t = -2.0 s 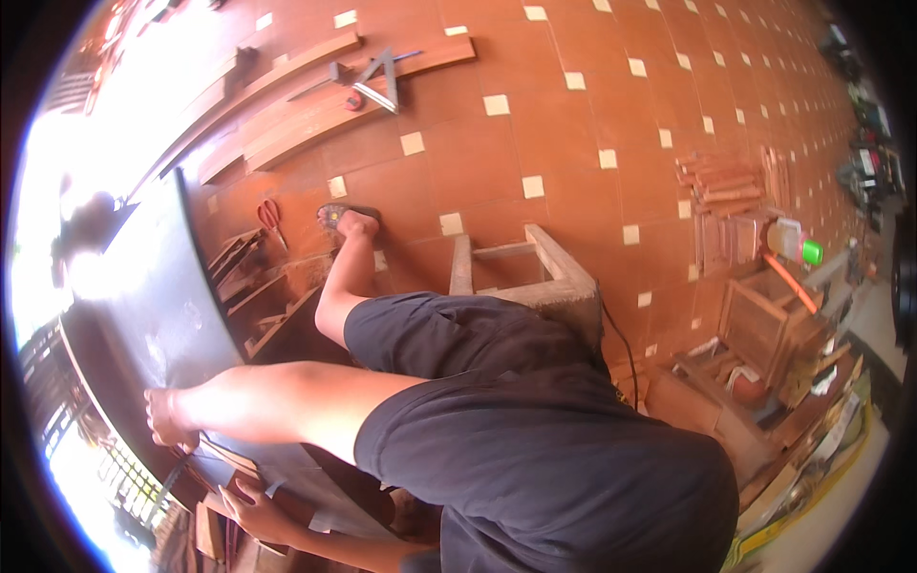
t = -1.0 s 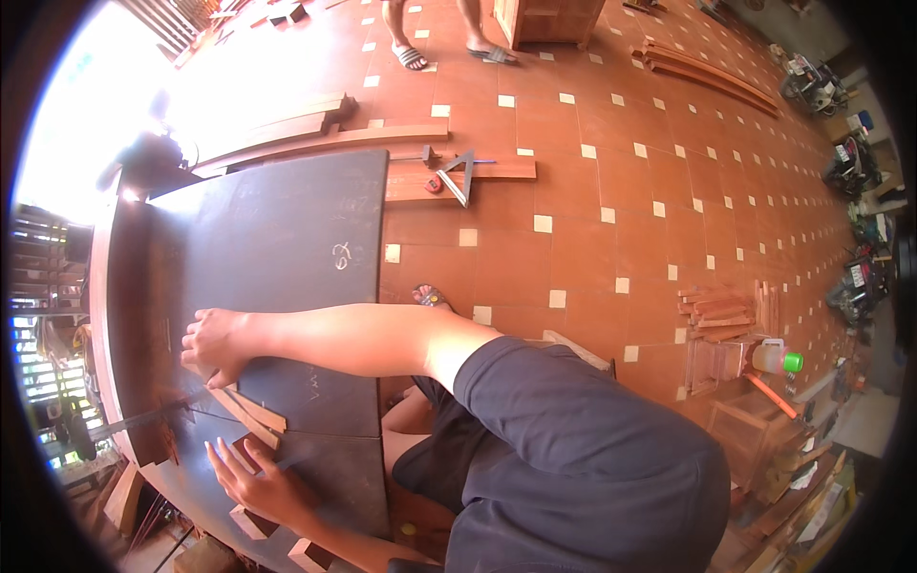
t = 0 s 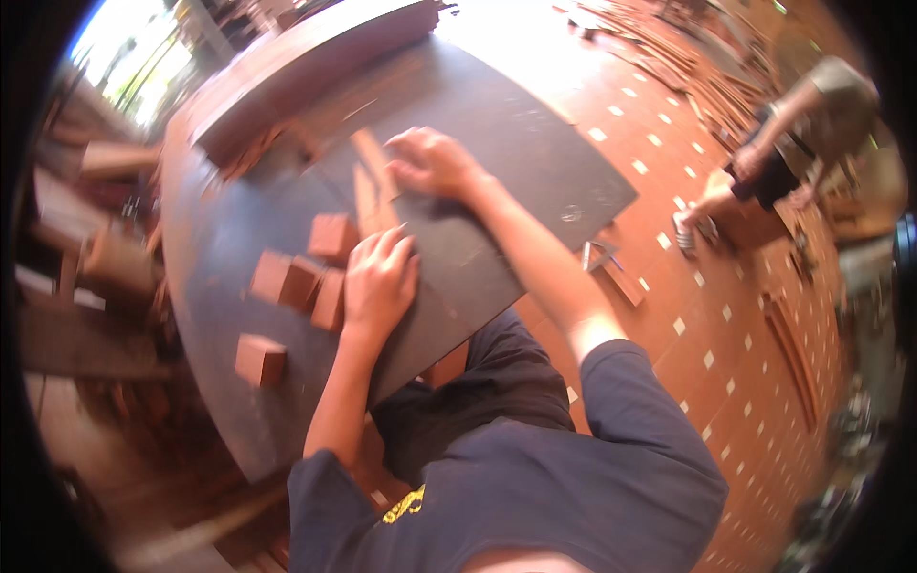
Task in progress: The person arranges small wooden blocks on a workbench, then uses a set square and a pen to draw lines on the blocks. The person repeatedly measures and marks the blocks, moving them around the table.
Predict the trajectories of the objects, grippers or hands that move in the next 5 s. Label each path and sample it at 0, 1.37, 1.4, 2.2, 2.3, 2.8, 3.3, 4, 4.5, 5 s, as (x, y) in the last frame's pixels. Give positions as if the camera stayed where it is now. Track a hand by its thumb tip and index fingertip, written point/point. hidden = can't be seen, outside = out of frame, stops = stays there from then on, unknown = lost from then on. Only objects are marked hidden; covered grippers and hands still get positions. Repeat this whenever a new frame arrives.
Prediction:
small reddish wooden block: hidden (404, 181) (400, 181) (394, 171) (397, 152) (277, 191) (282, 220) (324, 198) (324, 198) hidden
small reddish wooden block: (284, 279) (284, 279) (284, 279) (272, 281) (267, 274) (223, 268) (221, 273) hidden hidden hidden
small reddish wooden block: (330, 299) (330, 299) (330, 299) (309, 294) (309, 284) (258, 265) (263, 279) (263, 279) (263, 279) hidden
left hand: (414, 259)/(408, 240) (408, 264)/(413, 245) (405, 265)/(410, 245) (319, 288)/(238, 286) (311, 279)/(235, 278) (262, 253)/(197, 285) (238, 366)/(206, 385) (217, 306)/(173, 309) (553, 258)/(552, 245) (675, 292)/(658, 294)
right hand: (392, 166)/(393, 142) (399, 155)/(396, 144) (397, 155)/(393, 143) (379, 196)/(381, 153) (381, 177)/(386, 139) (274, 220)/(264, 193) (291, 282)/(278, 239) (263, 279)/(257, 246) (672, 322)/(672, 319) (576, 442)/(565, 449)

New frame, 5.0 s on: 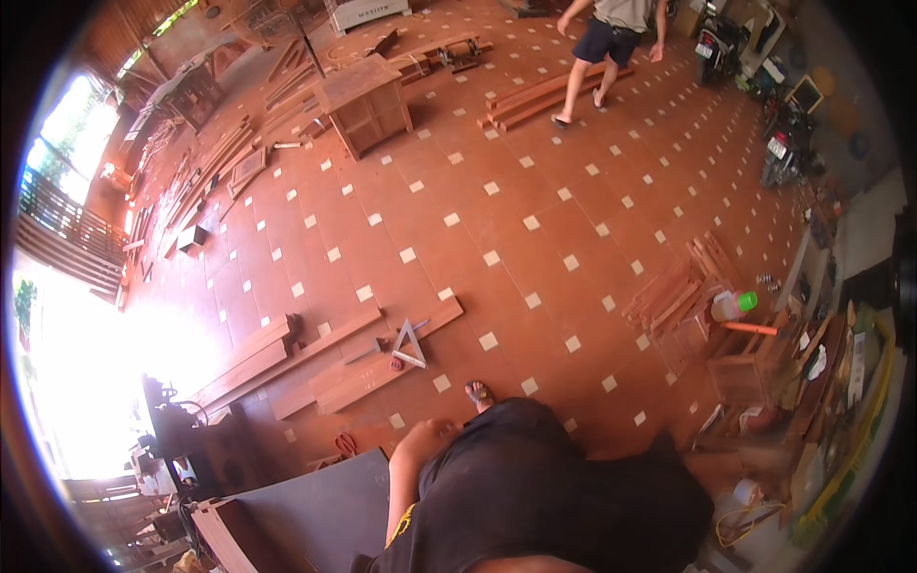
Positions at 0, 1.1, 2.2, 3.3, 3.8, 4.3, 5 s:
left hand: (457, 428)/(455, 428) (417, 281)/(423, 282) (348, 120)/(353, 121) (378, 75)/(379, 78) (398, 67)/(399, 70) (405, 63)/(406, 65) (450, 86)/(450, 89)
right hand: (562, 427)/(565, 437) (514, 374)/(514, 377) (463, 222)/(466, 227) (411, 179)/(413, 188) (375, 215)/(372, 223) (349, 153)/(349, 158) (406, 194)/(405, 201)

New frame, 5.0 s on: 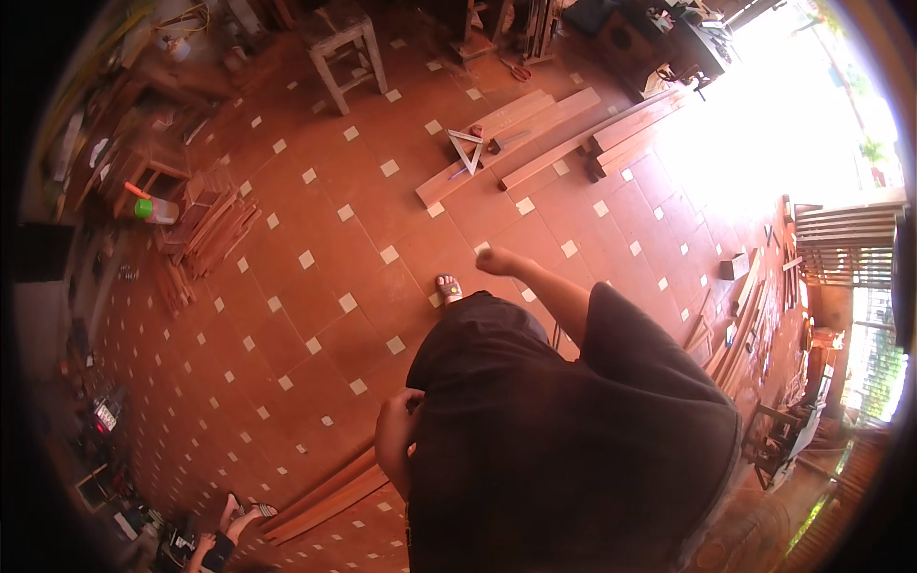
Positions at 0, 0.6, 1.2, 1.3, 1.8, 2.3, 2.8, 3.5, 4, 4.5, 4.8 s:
metal triangular set square: (466, 149) (466, 149) (466, 149) (466, 149) (466, 149) (466, 149) (466, 149) (460, 146) (455, 156) (459, 148) (454, 100)
left hand: (424, 401)/(425, 399) (330, 295)/(332, 298) (260, 211)/(269, 198) (255, 195)/(264, 173) (275, 78)/(278, 76) (343, 33)/(351, 35) (365, 59)/(367, 58) (376, 81)/(386, 63) (387, 75)/(397, 61) (381, 82)/(396, 69) (411, 77)/(412, 80)
right hand: (476, 266)/(478, 265) (494, 280)/(500, 284) (398, 346)/(403, 355) (411, 330)/(415, 338) (402, 104)/(405, 112) (355, 229)/(351, 234) (303, 191)/(301, 190) (440, 133)/(432, 144) (432, 145)/(426, 149) (437, 147)/(438, 147) (408, 101)/(410, 104)

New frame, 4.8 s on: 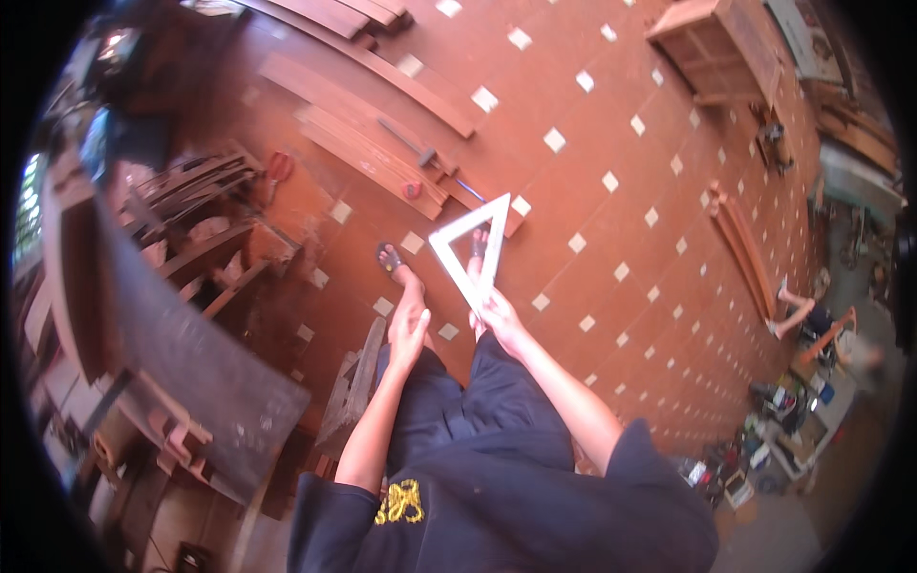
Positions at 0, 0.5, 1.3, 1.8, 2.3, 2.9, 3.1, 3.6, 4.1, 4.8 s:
metal triangular set square: (474, 245) (379, 284) (312, 442) (276, 418) (247, 432) (247, 425) (246, 418) (253, 424) (255, 418) (257, 411)
left hand: (426, 313)/(413, 304) (384, 367)/(364, 338) (312, 505)/(281, 471) (284, 443)/(262, 430) (265, 435)/(254, 445) (276, 427)/(260, 435) (279, 423)/(262, 431) (282, 425)/(263, 434) (280, 431)/(266, 435) (268, 420)/(266, 423)
right hand: (476, 302)/(471, 294) (454, 372)/(441, 344) (363, 455)/(361, 447) (370, 400)/(361, 382) (421, 352)/(415, 336) (430, 354)/(427, 337) (424, 363)/(421, 347) (415, 382)/(411, 368) outside (314, 506)/(308, 493)

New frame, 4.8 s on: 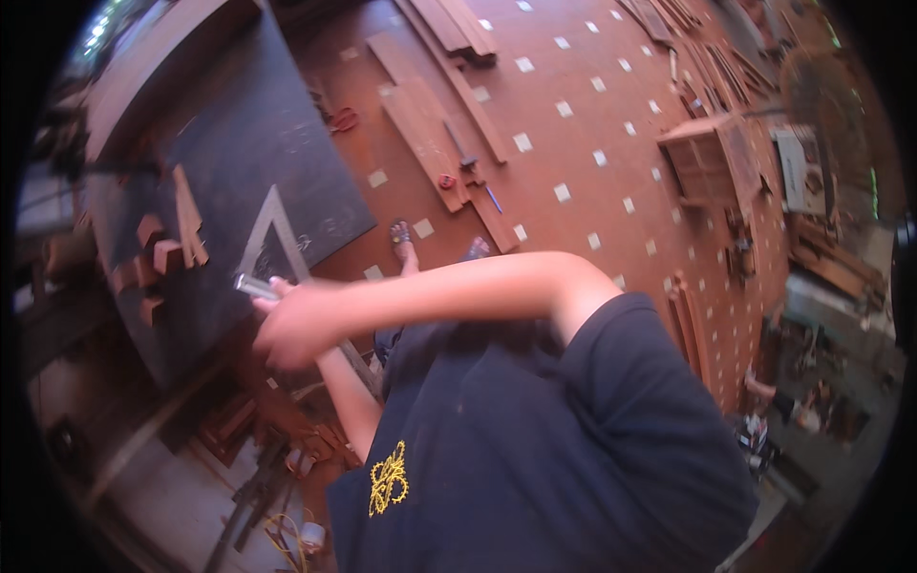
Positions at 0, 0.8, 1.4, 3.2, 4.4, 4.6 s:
metal triangular set square: (275, 258) hidden hidden (164, 284) (181, 254) (176, 252)
blue ballpoint pen: (493, 198) (499, 190) (527, 174) (160, 296) (207, 255) (191, 275)
small reddish wooden block: (168, 256) hidden hidden (178, 294) (176, 302) (176, 302)
left hand: (273, 277)/(261, 286) (270, 282)/(251, 288) (287, 274)/(257, 271) (156, 301)/(156, 307) (174, 269)/(166, 243) (171, 271)/(160, 237)
right hand: (293, 359)/(291, 345) (500, 211)/(508, 213) (520, 196)/(514, 199) (204, 296)/(187, 275) (198, 230)/(203, 225) (178, 255)/(189, 248)

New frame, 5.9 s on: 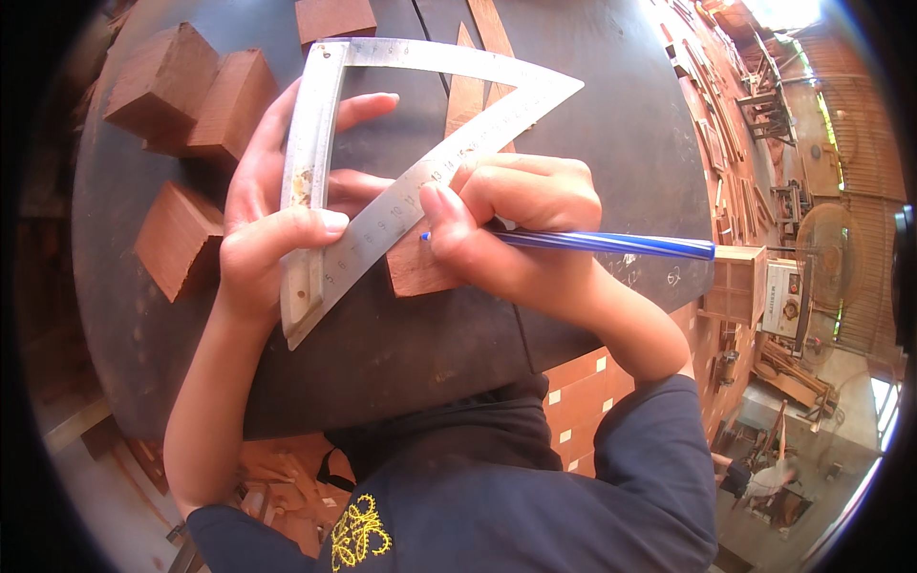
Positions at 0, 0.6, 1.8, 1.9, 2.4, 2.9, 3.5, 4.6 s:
metal triangular set square: (398, 146) (401, 137) (390, 126) (389, 123) (386, 127) (354, 108) (365, 118) (366, 73)
blue ballpoint pen: (573, 241) (568, 262) (528, 223) (521, 223) (546, 153) (607, 192) (545, 222) hidden
left hand: (326, 225)/(329, 72) (291, 200)/(324, 72) (269, 133)/(342, 71) (257, 141)/(334, 80) (250, 139)/(319, 59) (227, 121)/(297, 89) (222, 133)/(312, 119) (321, 161)/(349, 43)
right hand: (427, 202)/(476, 238) (430, 219)/(468, 243) (400, 197)/(424, 227) (392, 197)/(417, 222) (450, 125)/(470, 160) (501, 135)/(493, 183) (406, 201)/(430, 199) (610, 36)/(623, 37)

